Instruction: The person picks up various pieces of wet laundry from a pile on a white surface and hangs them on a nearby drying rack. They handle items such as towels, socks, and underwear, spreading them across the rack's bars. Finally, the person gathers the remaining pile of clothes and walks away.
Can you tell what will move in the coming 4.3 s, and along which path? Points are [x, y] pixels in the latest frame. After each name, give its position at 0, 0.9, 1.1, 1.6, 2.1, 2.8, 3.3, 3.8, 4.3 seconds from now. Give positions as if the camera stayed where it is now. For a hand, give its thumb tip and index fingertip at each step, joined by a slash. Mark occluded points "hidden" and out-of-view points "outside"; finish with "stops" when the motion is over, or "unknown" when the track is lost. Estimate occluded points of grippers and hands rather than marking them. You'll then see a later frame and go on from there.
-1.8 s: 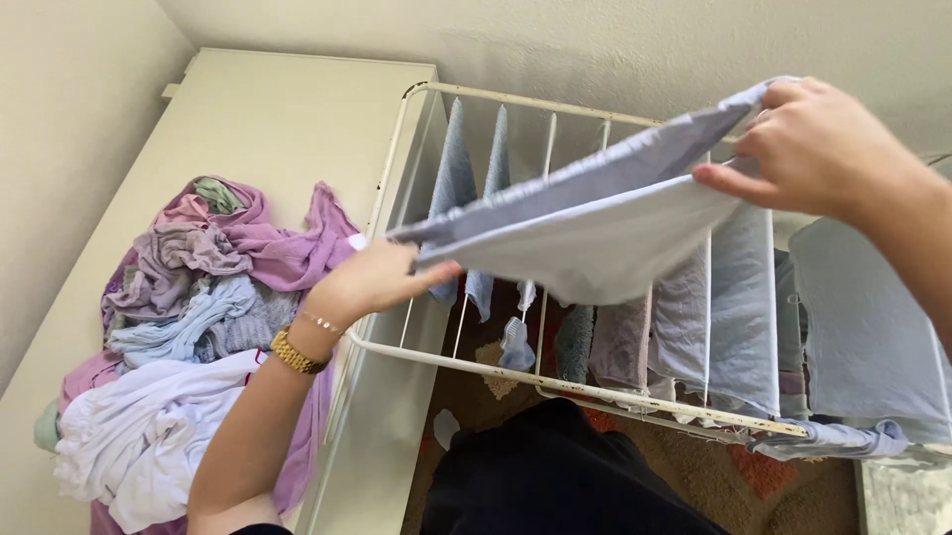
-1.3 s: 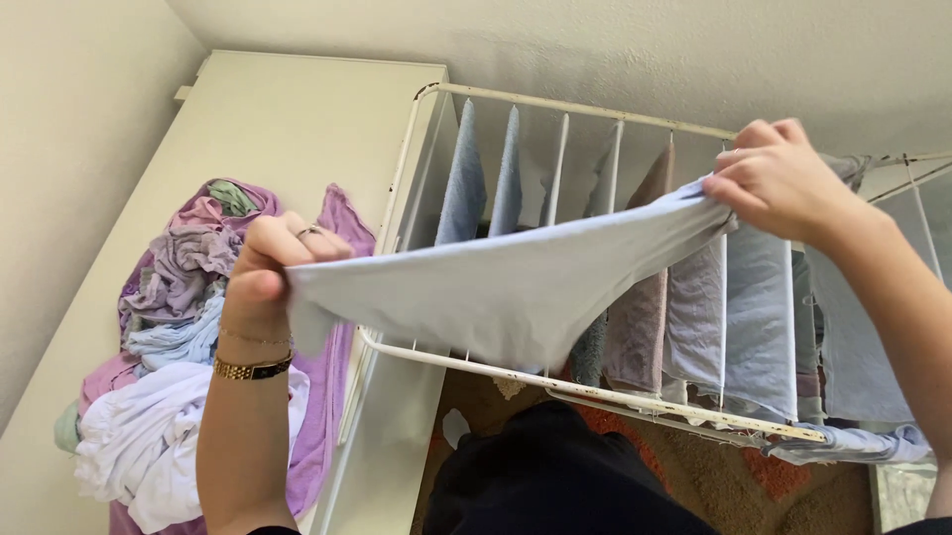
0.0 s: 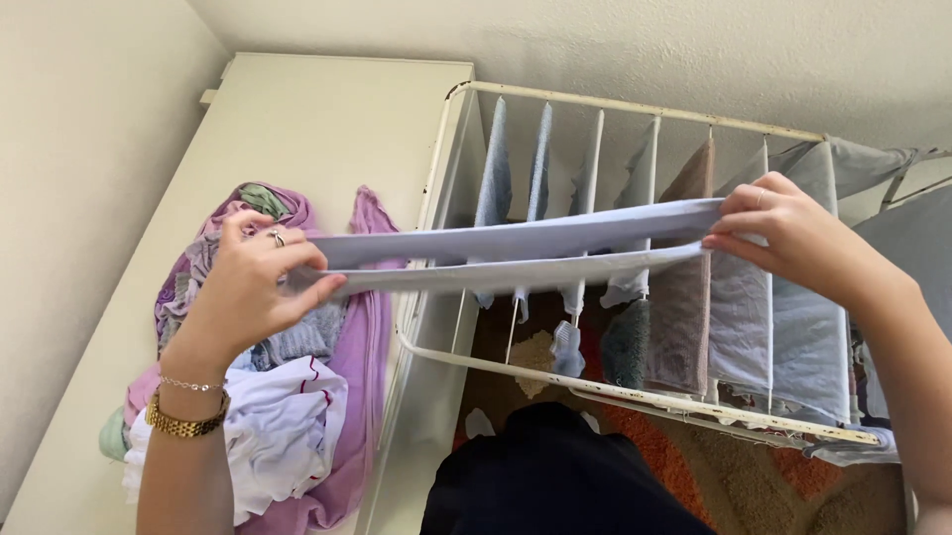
pale lavender underwear: [513, 256] [572, 215] [584, 220] [583, 214] [623, 294] [693, 293] [737, 295] [800, 378] [852, 433]
left hand: [339, 284]/[319, 279] [362, 259]/[347, 261] [346, 247]/[328, 253] [334, 237]/[315, 199] [409, 297]/[383, 246] [443, 282]/[422, 234] [470, 250]/[467, 211] [601, 221]/[601, 202] [759, 214]/[764, 201]
right hand: [712, 250]/[714, 245] [808, 191]/[815, 205] [850, 217]/[843, 211] [837, 125]/[841, 102] [838, 178]/[848, 148] outside outside outside outside

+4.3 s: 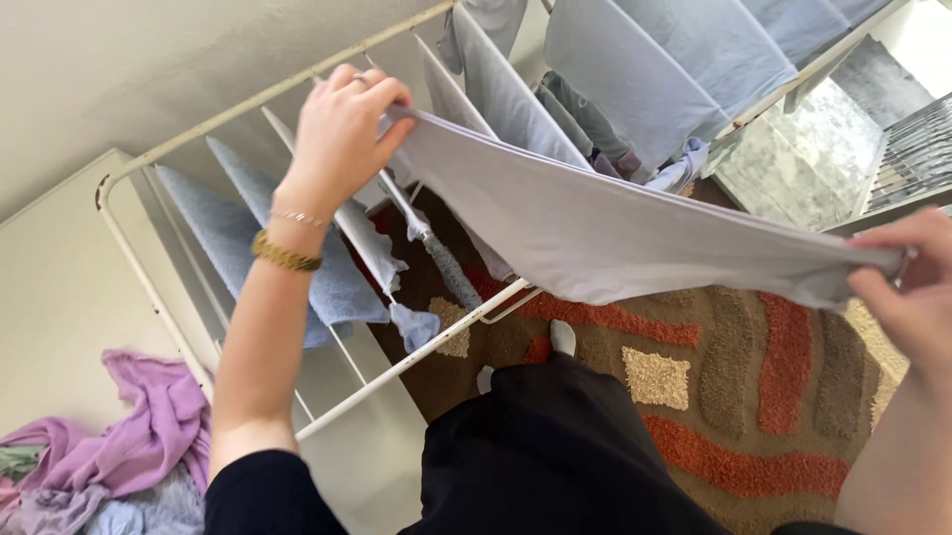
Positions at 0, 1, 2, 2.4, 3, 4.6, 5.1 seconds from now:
pale lavender underwear: [595, 230] [539, 268] [559, 283] [544, 272] hidden hidden hidden
pile of laundry in a purple towel: [97, 468] [97, 468] [97, 468] [97, 468] [97, 468] [194, 516] outside
left hand: [408, 122]/[402, 110] [490, 162]/[492, 158] [582, 231]/[570, 250] [531, 275]/[522, 263] outside/[328, 523] outside outside
right hand: [864, 268]/[858, 249] [643, 330]/[646, 322] [578, 292]/[567, 287] [562, 253]/[551, 257] [380, 374]/[376, 381] [98, 344]/[104, 333] unknown

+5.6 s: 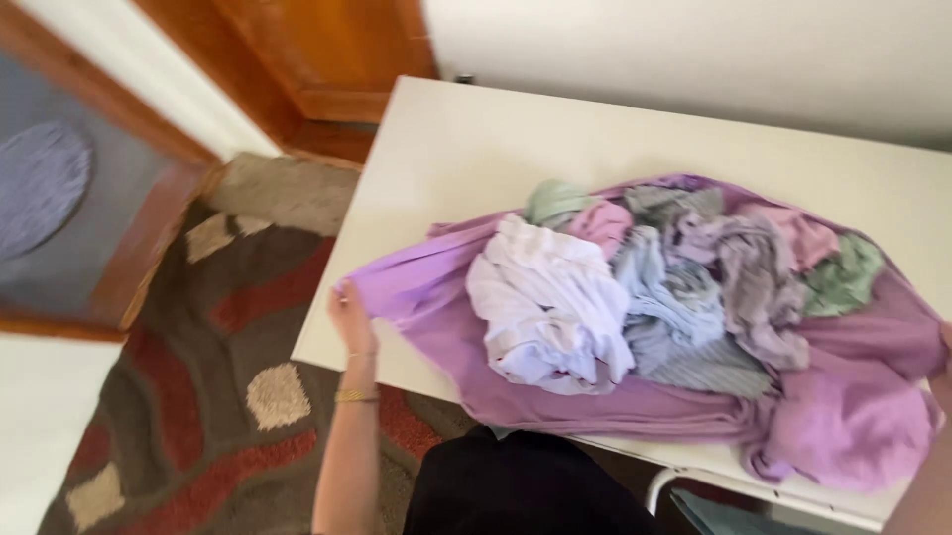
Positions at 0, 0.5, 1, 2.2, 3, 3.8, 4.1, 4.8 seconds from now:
pile of laundry in a purple towel: [647, 312] [675, 322] [675, 324] [524, 342] [535, 345] [410, 386] [243, 432] [4, 360]
small green garment: [843, 276] [857, 290] [890, 284] [534, 192] [550, 226] [424, 294] [221, 353] [43, 313]
left hand: [345, 282]/[355, 290] [368, 290]/[378, 288] [408, 241]/[413, 220] [530, 439]/[508, 283] [479, 402]/[471, 338] unknown
right hand: [935, 315]/[923, 312] [910, 390]/[899, 393] outside [527, 364]/[516, 340] [570, 217]/[574, 224] [440, 359]/[460, 362] [270, 415]/[305, 393] [117, 331]/[116, 325]

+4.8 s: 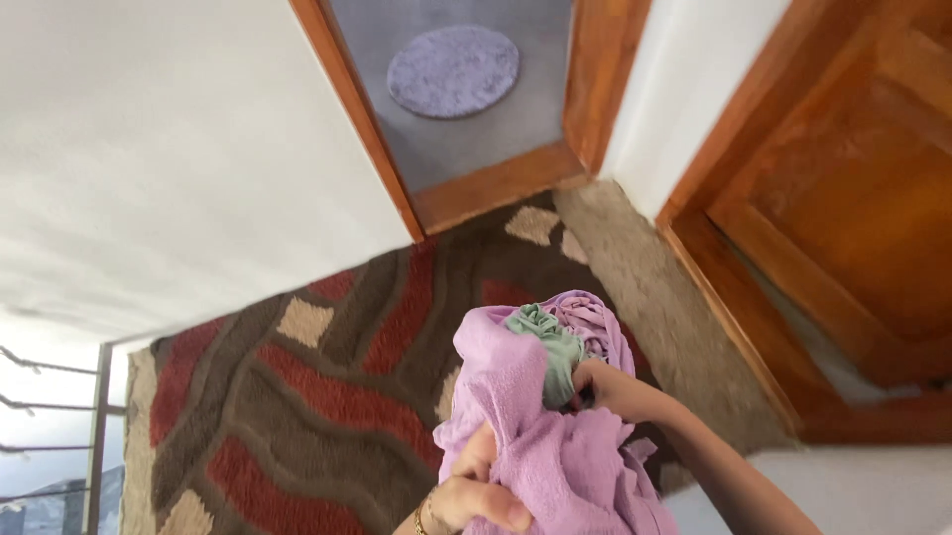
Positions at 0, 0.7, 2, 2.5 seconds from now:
pile of laundry in a purple towel: [543, 424] [474, 146] outside outside
small green garment: [547, 345] [491, 124] hidden hidden
left hand: [513, 478]/[541, 386] [452, 70]/[457, 47] outside outside
right hand: [574, 411]/[580, 408] [488, 147]/[483, 156] outside outside

